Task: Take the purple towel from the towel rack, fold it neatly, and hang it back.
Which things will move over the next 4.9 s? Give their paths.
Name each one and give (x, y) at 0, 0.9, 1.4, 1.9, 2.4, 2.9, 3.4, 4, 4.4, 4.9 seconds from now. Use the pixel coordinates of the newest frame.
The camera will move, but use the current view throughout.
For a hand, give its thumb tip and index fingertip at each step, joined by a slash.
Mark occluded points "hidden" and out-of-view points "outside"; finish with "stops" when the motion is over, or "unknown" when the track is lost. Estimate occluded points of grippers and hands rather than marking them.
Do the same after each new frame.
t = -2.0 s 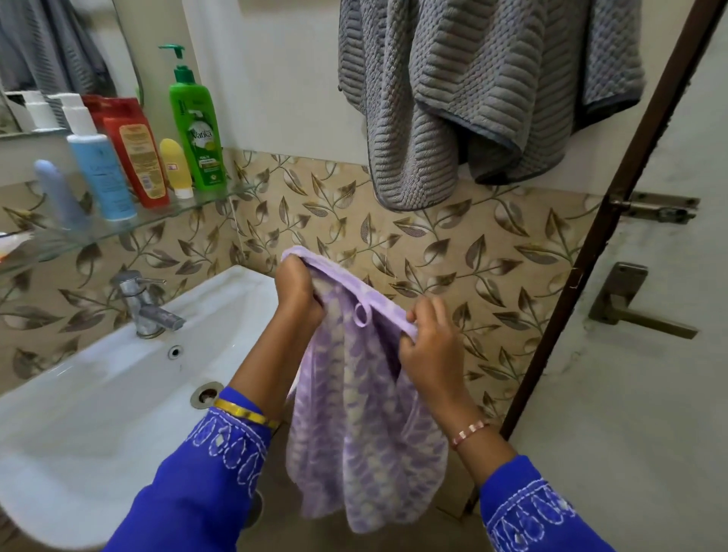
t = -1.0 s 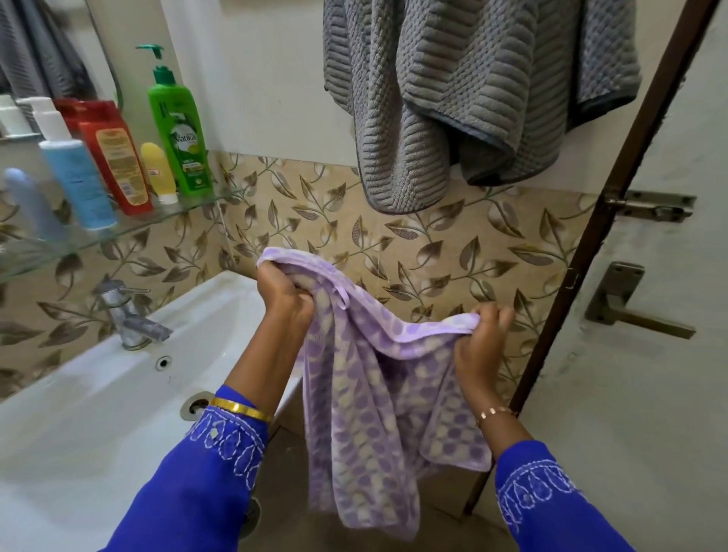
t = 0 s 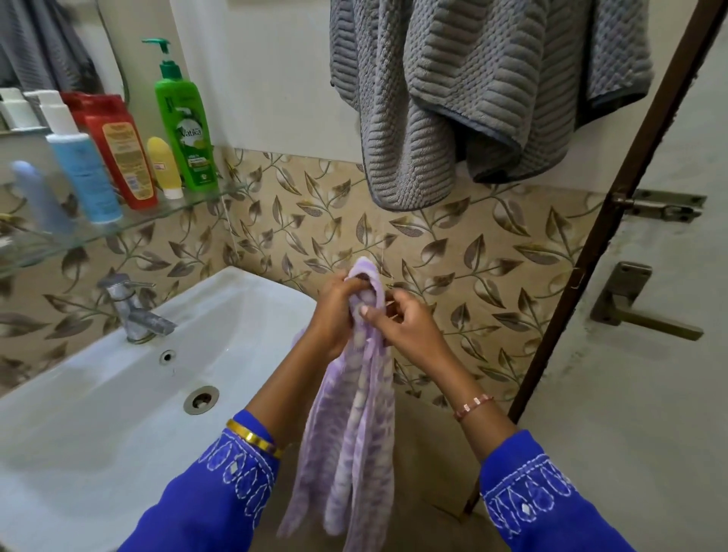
purple polka-dot towel: (353, 415) (375, 423) (363, 433) (374, 443) (382, 426) (369, 438) (378, 421) (355, 345) (387, 348) (406, 353)
left hand: (362, 284)/(373, 283) (376, 300)/(391, 305) (371, 308)/(381, 306) (382, 315)/(392, 317) (343, 322)/(342, 322) (391, 320)/(388, 296) (362, 288)/(373, 266) (312, 220)/(316, 200) (268, 231)/(277, 217) (277, 209)/(308, 203)
right hand: (359, 305)/(367, 308) (400, 301)/(415, 297) (377, 302)/(372, 288) (397, 299)/(385, 310) (450, 303)/(444, 290) (384, 298)/(382, 288) (374, 303)/(382, 299) (398, 379)/(399, 350) (468, 253)/(494, 243) (517, 237)/(518, 210)

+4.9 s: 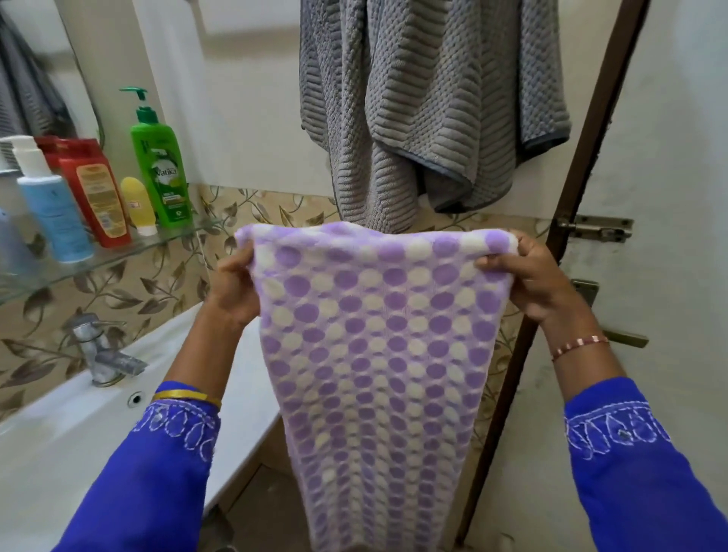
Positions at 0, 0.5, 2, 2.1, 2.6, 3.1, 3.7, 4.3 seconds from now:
purple polka-dot towel: (381, 376) (369, 378) (369, 390) (372, 382) (374, 375) (340, 345) (295, 252) (209, 44)
left hand: (253, 242)/(283, 236) (268, 248)/(279, 250) (304, 261)/(312, 260) (314, 254)/(322, 255) (381, 268)/(356, 234) (319, 213)/(324, 202) (260, 218)/(266, 195) outside
right hand: (474, 261)/(474, 236) (443, 264)/(452, 257) (447, 273)/(448, 267) (426, 259)/(433, 253) (368, 226)/(368, 211) (375, 267)/(376, 248) (304, 107)/(316, 99) (177, 138)/(204, 56)

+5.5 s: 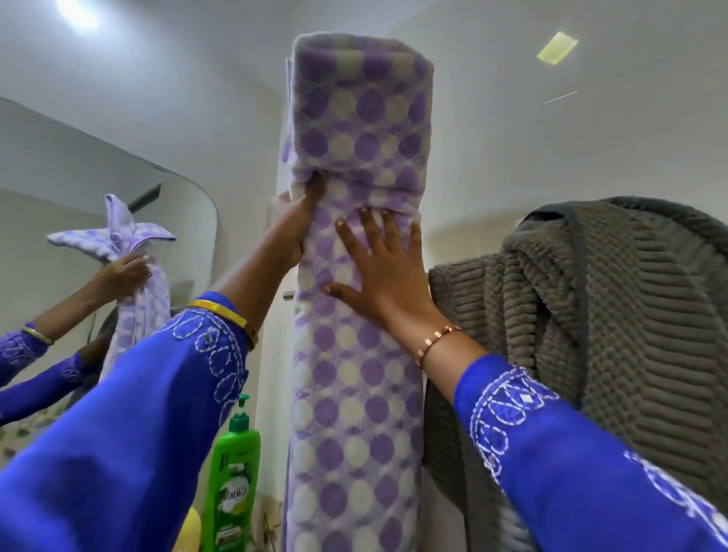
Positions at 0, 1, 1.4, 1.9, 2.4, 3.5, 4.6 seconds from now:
purple polka-dot towel: (355, 341) (347, 362) (345, 364) (341, 368) (353, 374) (335, 394) (343, 413)
left hand: (326, 170)/(325, 197) (356, 260)/(353, 265) (346, 244)/(346, 253) (351, 260)/(353, 269) (368, 254)/(365, 269) (353, 274)/(363, 261) (357, 279)/(361, 261)
right hand: (323, 281)/(342, 216) (355, 258)/(360, 263) (361, 247)/(369, 228) (369, 258)/(373, 273) (367, 253)/(378, 261) (408, 301)/(392, 307) (382, 350)/(384, 333)

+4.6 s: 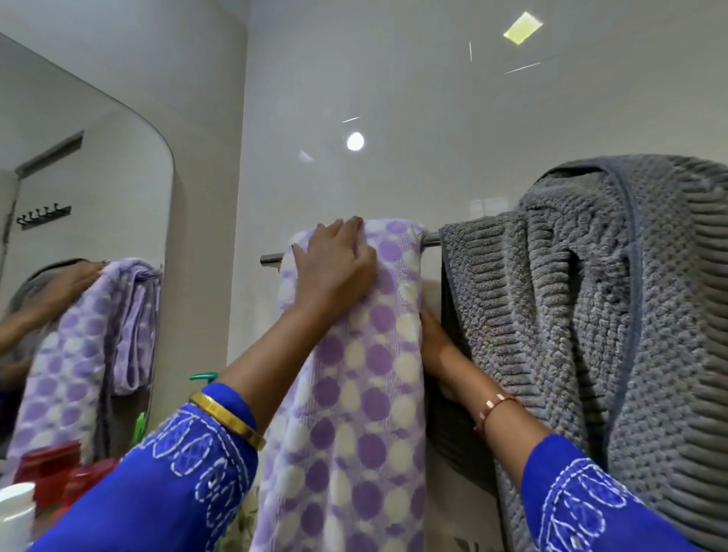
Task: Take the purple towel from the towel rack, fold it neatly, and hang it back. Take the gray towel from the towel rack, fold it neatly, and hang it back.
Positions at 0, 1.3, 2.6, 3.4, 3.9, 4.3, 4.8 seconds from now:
purple polka-dot towel: (355, 387) (323, 401) stops
gray ribbed towel: (597, 336) (639, 390) (623, 407) (618, 396) (587, 401) (573, 404) outside
left hand: (358, 238)/(360, 219) (491, 224)/(503, 185) (636, 207)/(545, 208) (599, 282)/(589, 251) (561, 279)/(552, 299) (551, 279)/(559, 293) (671, 496)/(671, 475)
right hand: (384, 318)/(383, 300) (588, 172)/(577, 152) (608, 294)/(613, 260) (499, 193)/(578, 154) (577, 236)/(586, 171) (574, 366)/(641, 287) (619, 472)/(656, 405)

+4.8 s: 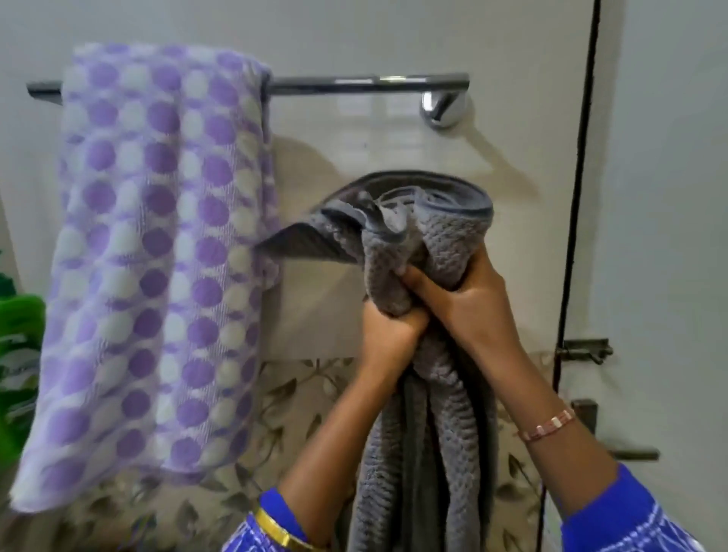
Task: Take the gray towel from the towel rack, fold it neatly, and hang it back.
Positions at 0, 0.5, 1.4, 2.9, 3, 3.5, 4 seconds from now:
gray ribbed towel: (423, 359) (510, 463) outside outside outside outside outside
left hand: (431, 287)/(431, 271) (504, 375)/(484, 367) (451, 484)/(442, 475) (454, 545)/(438, 520) (441, 542)/(436, 522) (395, 537)/(414, 528) outside
right hand: (397, 266)/(431, 229) (518, 327)/(521, 328) (526, 420)/(541, 403) outside outside (487, 544)/outside (491, 525)/(499, 543)

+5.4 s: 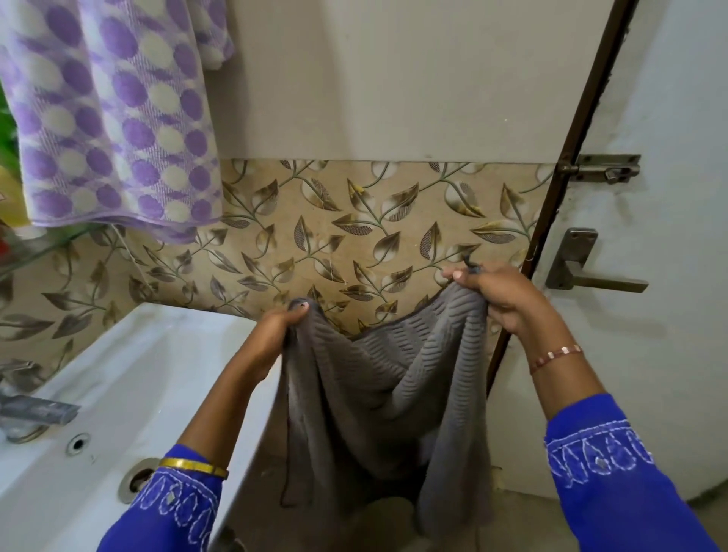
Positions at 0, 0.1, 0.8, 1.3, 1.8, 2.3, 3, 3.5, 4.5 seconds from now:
gray ribbed towel: (392, 404) (394, 382) (391, 393) (389, 416) (384, 406) (343, 354) (374, 328) (382, 290) (388, 239)
left hand: (308, 306)/(317, 313) (305, 302)/(322, 306) (338, 282)/(345, 300) (364, 294)/(373, 310) (389, 316)/(388, 300) (299, 225)/(309, 216) (270, 208)/(279, 195) (226, 158)/(251, 164) (358, 12)/(360, 13)
right hand: (450, 275)/(437, 273) (451, 248)/(438, 241) (418, 274)/(435, 277) (374, 293)/(390, 293) (368, 281)/(378, 278) (391, 393)/(400, 365) (485, 231)/(490, 222) (498, 126)/(487, 126) outside

